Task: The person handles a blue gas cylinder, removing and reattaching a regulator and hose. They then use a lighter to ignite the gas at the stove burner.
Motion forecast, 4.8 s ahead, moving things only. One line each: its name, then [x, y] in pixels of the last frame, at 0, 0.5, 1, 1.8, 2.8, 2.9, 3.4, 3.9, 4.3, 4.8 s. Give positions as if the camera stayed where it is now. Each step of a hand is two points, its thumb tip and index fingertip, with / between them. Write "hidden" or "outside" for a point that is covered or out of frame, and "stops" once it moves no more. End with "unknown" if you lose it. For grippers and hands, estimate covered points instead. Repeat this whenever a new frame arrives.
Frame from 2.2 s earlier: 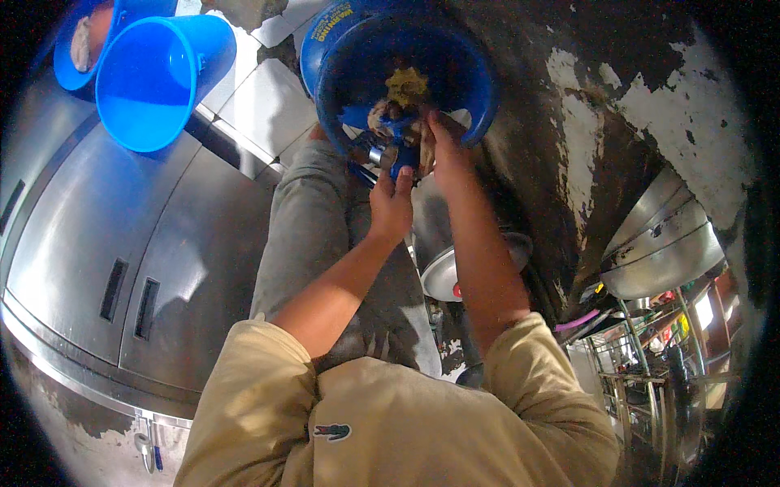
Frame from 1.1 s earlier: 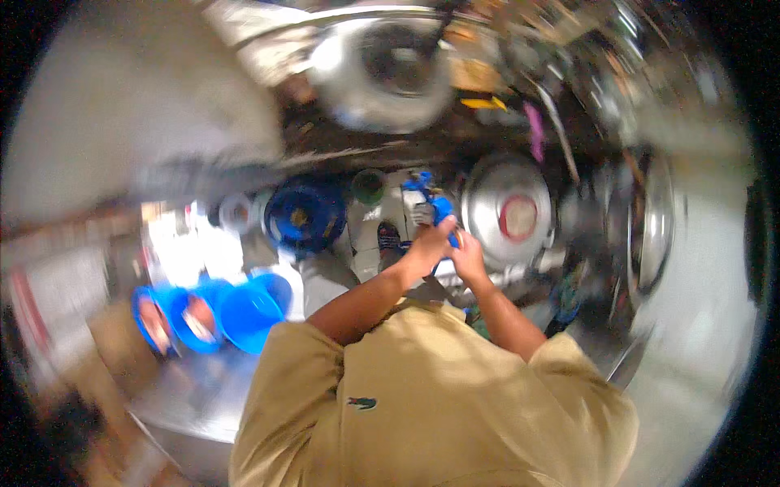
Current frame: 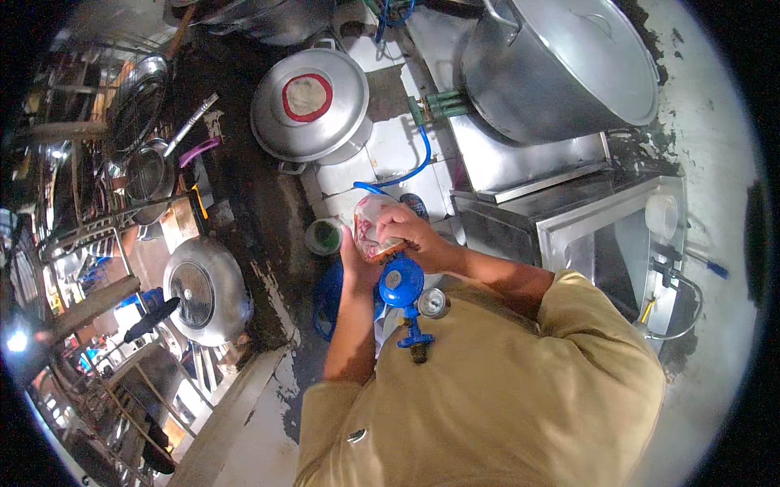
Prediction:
blue gas regulator with gauge: [401, 285] [404, 252] [432, 269] [405, 266] [402, 178] [403, 162] [407, 180] [417, 169] [425, 161] [435, 150]
bright blue gas hose: [405, 178] [397, 153] [403, 181] [402, 171] [406, 129] [406, 126] [417, 122] [432, 124] stops
patterned cloth pot holder: [375, 228] [395, 188] [402, 221] [385, 210] [402, 157] [402, 143] [420, 156] [423, 147] [429, 153] [463, 175]
left hand: [343, 222]/[371, 210] [379, 161]/[381, 171] [403, 147]/[386, 137] [410, 118]/[409, 123] [407, 130]/[404, 123] [400, 114]/[399, 111] [422, 121]/[418, 118] [426, 104]/[426, 90] [422, 111]/[417, 95] [422, 110]/[413, 98]
right hand: [384, 256]/[382, 240] [400, 212]/[398, 199] [413, 230]/[410, 220] [391, 222]/[395, 207] [404, 169]/[408, 159] [404, 155]/[407, 147] [412, 163]/[418, 150] [429, 157]/[435, 151] [433, 160]/[444, 157] [460, 183]/[463, 183]

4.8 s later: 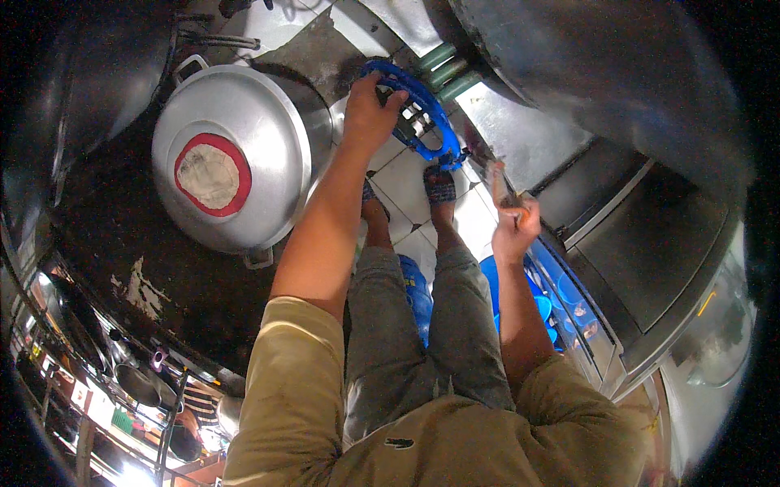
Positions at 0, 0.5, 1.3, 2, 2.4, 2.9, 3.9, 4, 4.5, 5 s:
blue gas regulator with gauge: [448, 158] [425, 148] [418, 149] [425, 151] [454, 171] [442, 152] stops
bright blue gas hose: [417, 100] [415, 97] [414, 95] [420, 93] [396, 68] [396, 89] stops
patterned cloth pot holder: [501, 185] [437, 169] [446, 202] [461, 203] [430, 153] [454, 176] [337, 300] [337, 314] [312, 285] hidden
left hand: [401, 96]/[376, 77] [400, 93]/[380, 68] [400, 99]/[384, 71] [390, 149]/[385, 139] [460, 166]/[450, 152] [441, 168]/[443, 160] [327, 296]/[325, 280] [323, 312]/[320, 294] [301, 285]/[300, 269] [206, 64]/[184, 33]
right hand: [500, 201]/[505, 201] [437, 148]/[443, 138] [439, 172]/[451, 152] [446, 149]/[457, 138] [406, 97]/[421, 86] [449, 135]/[458, 133] [298, 102]/[308, 89] outside outside [216, 13]/[228, 12]

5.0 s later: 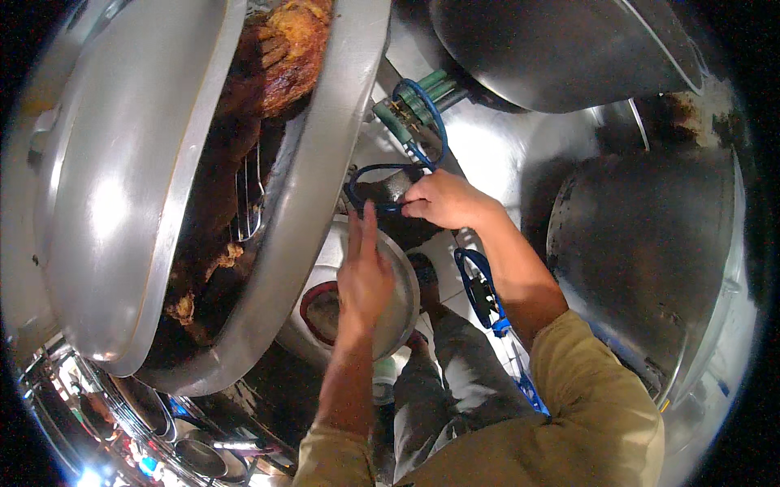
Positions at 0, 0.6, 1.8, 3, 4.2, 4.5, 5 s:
orange gas regulator with gauge: hidden hidden [429, 227] hidden outside outside outside
dark blue gas hose: [396, 170] [431, 220] [431, 328] [484, 486] outside outside outside
left hand: [386, 252]/[373, 214] [403, 256]/[396, 238] [414, 248]/[400, 217] outside outside outside outside
right hand: [407, 212]/[408, 208] [408, 112]/[410, 109] [490, 367]/[483, 346] outside [458, 483]/[438, 481] outside [429, 486]/[430, 477]

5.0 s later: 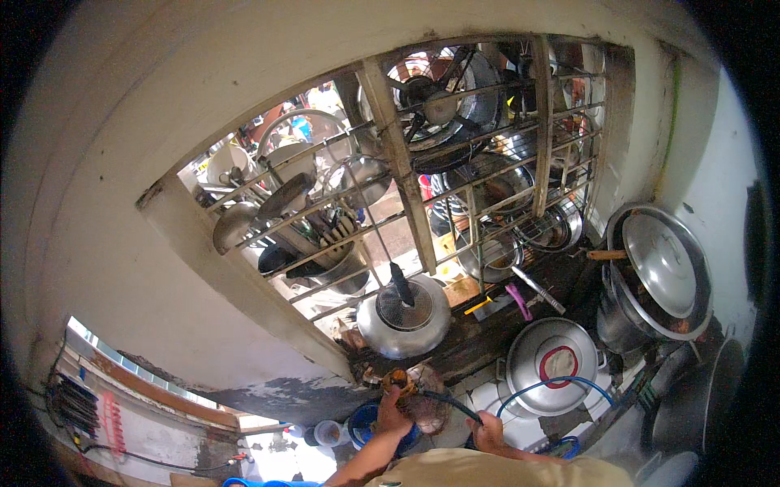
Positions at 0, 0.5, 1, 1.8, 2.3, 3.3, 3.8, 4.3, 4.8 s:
patterned cloth pot holder: [427, 402] [432, 417] [392, 454] [380, 468] outside [430, 469] hidden hidden hidden
orange gas regulator with gauge: [396, 385] [415, 412] [387, 432] [379, 428] [374, 457] [418, 442] [422, 441] stops
dark blue gas hose: [512, 397] [541, 382] [536, 396] [518, 407] [495, 418] hidden hidden hidden [455, 429]
left hand: [397, 388]/[405, 382] [404, 405]/[428, 393] [376, 425]/[385, 426] [375, 446]/[372, 442] [358, 465]/[361, 463] [430, 436]/[427, 438] [433, 433]/[423, 439] stops
right hand: [468, 422]/[474, 423] [435, 447]/[421, 439] [406, 447]/[405, 437] [387, 451]/[383, 447] [376, 469]/[375, 456] [436, 447]/[435, 448] [429, 440]/[427, 443] [425, 439]/[426, 440] [399, 428]/[401, 435]

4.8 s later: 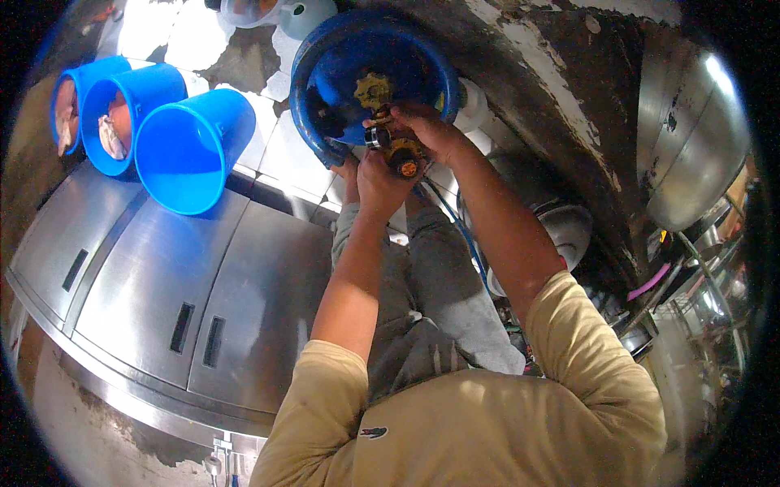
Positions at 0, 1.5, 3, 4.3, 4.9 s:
orange gas regulator with gauge: [405, 157] [417, 194] [402, 156] stops
dark blue gas hose: [461, 229] [467, 245] [462, 228] stops
left hand: [421, 166]/[394, 150] [430, 201]/[416, 182] [422, 165]/[402, 151] stops
right hand: [391, 110]/[377, 116] [410, 124]/[407, 123] [398, 117]/[388, 114] [412, 119]/[406, 107] [409, 111]/[401, 107]

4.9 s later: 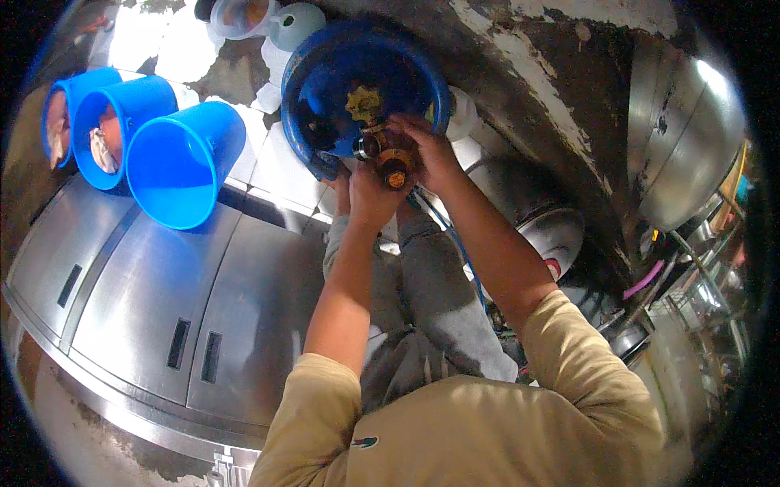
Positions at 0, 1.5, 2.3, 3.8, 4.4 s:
dark blue gas hose: [453, 241] [455, 238] [456, 238] [491, 309] [408, 196]
left hand: [413, 176]/[391, 160] [412, 176]/[387, 158] [413, 177]/[386, 158] [403, 177]/[384, 152] [367, 187]/[360, 181]
right hand: [402, 121]/[394, 117] [387, 123]/[376, 120] [390, 118]/[379, 119] [372, 121]/[364, 115] [416, 156]/[410, 154]

